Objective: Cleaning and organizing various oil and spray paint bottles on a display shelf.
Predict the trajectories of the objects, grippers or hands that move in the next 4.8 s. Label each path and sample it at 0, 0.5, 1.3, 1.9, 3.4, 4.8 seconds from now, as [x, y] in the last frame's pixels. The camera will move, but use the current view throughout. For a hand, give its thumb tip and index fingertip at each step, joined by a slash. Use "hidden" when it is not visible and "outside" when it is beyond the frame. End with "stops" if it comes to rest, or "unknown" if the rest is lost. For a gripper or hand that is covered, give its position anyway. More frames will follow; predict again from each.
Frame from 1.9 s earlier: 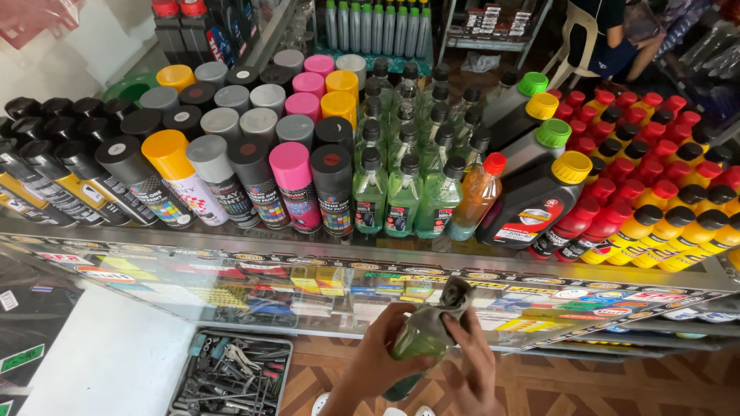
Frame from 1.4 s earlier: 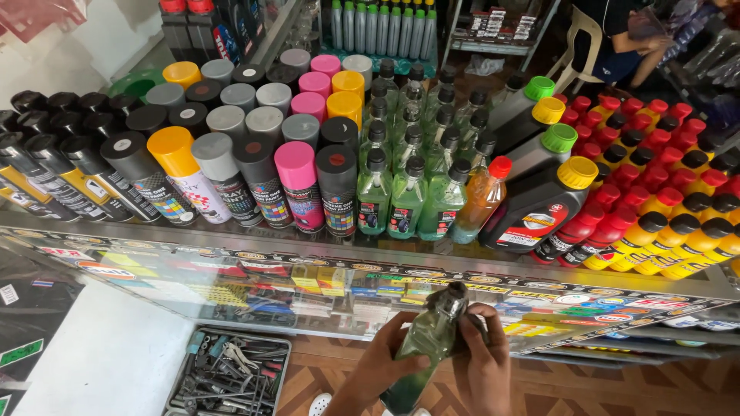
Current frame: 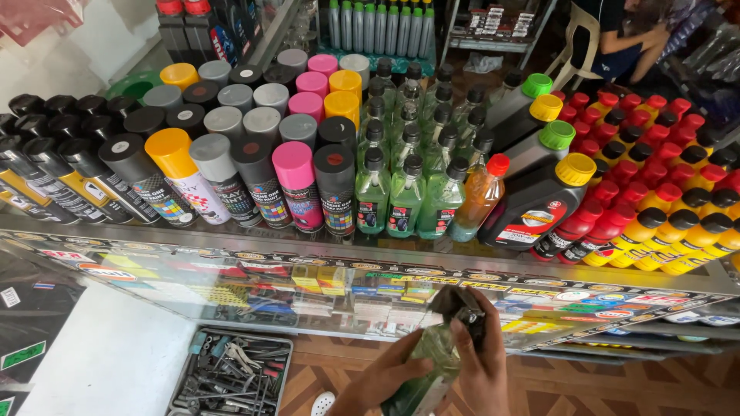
clear bottle of green oil with black cap: [430, 364] [440, 358] [494, 256] [539, 247] outside [473, 55]
dark gray cleaning rag: [456, 309] [477, 315] [483, 323] [547, 353] [559, 46] [515, 58]
left hand: [426, 369]/[435, 337] [437, 366]/[443, 332] [501, 273]/[469, 232] [540, 258]/[508, 223] [531, 60]/outside [465, 72]/[465, 42]
right hand: [456, 332]/[467, 295] [473, 334]/[485, 305] [485, 329]/[477, 312] [551, 345]/[545, 345] outside [481, 50]/[478, 38]

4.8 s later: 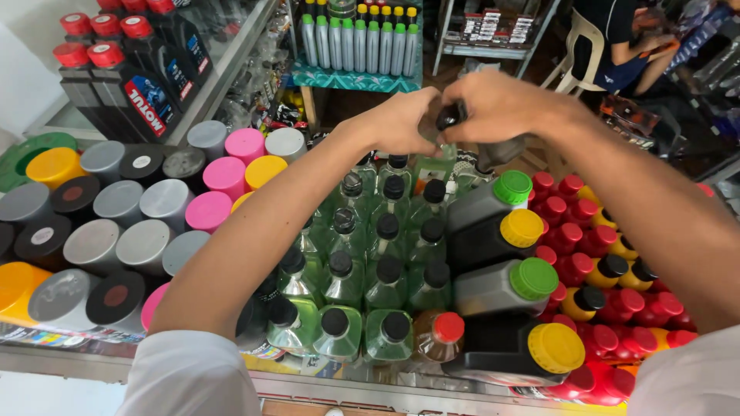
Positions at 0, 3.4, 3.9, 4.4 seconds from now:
clear bottle of green oil with black cap: [437, 156] [417, 185] stops
dark gray cleaning rag: [499, 150] [634, 369] hidden hidden
black Havoline oil bottle with yellow cap: [509, 356] [509, 356] [491, 367] [497, 379]
right hand: [453, 139]/[450, 115] [580, 343]/[595, 302] [498, 397]/[566, 372] outside/[551, 401]

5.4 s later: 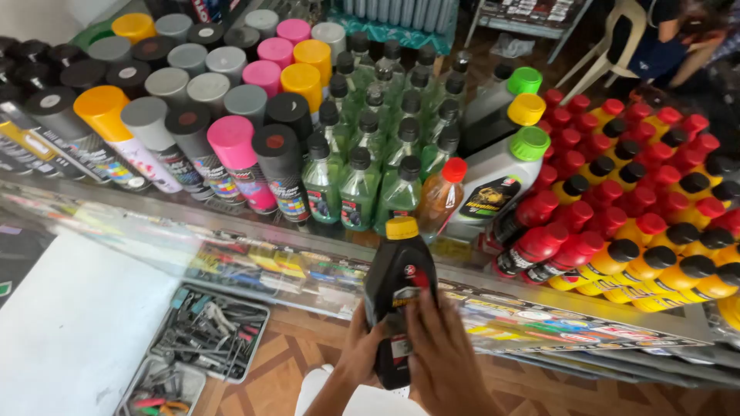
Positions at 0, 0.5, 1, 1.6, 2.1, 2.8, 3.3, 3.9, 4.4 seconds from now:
black Havoline oil bottle with yellow cap: [400, 298] [390, 289] [393, 292] [383, 295] [403, 292] [392, 290] [392, 319] [406, 325] [411, 300]
left hand: [389, 323]/[381, 293] [357, 303]/[361, 278] [355, 290]/[370, 273] [333, 288]/[361, 281] [339, 273]/[386, 276] [322, 274]/[382, 270] [371, 326]/[381, 304] [379, 337]/[389, 303] [389, 335]/[375, 249]
right hand: [409, 355]/[411, 302] [369, 364]/[381, 309] [345, 360]/[382, 305] [339, 378]/[368, 321] [332, 395]/[354, 335] [332, 404]/[345, 344] [387, 343]/[426, 274] [411, 333]/[447, 262] [387, 371]/[433, 329]

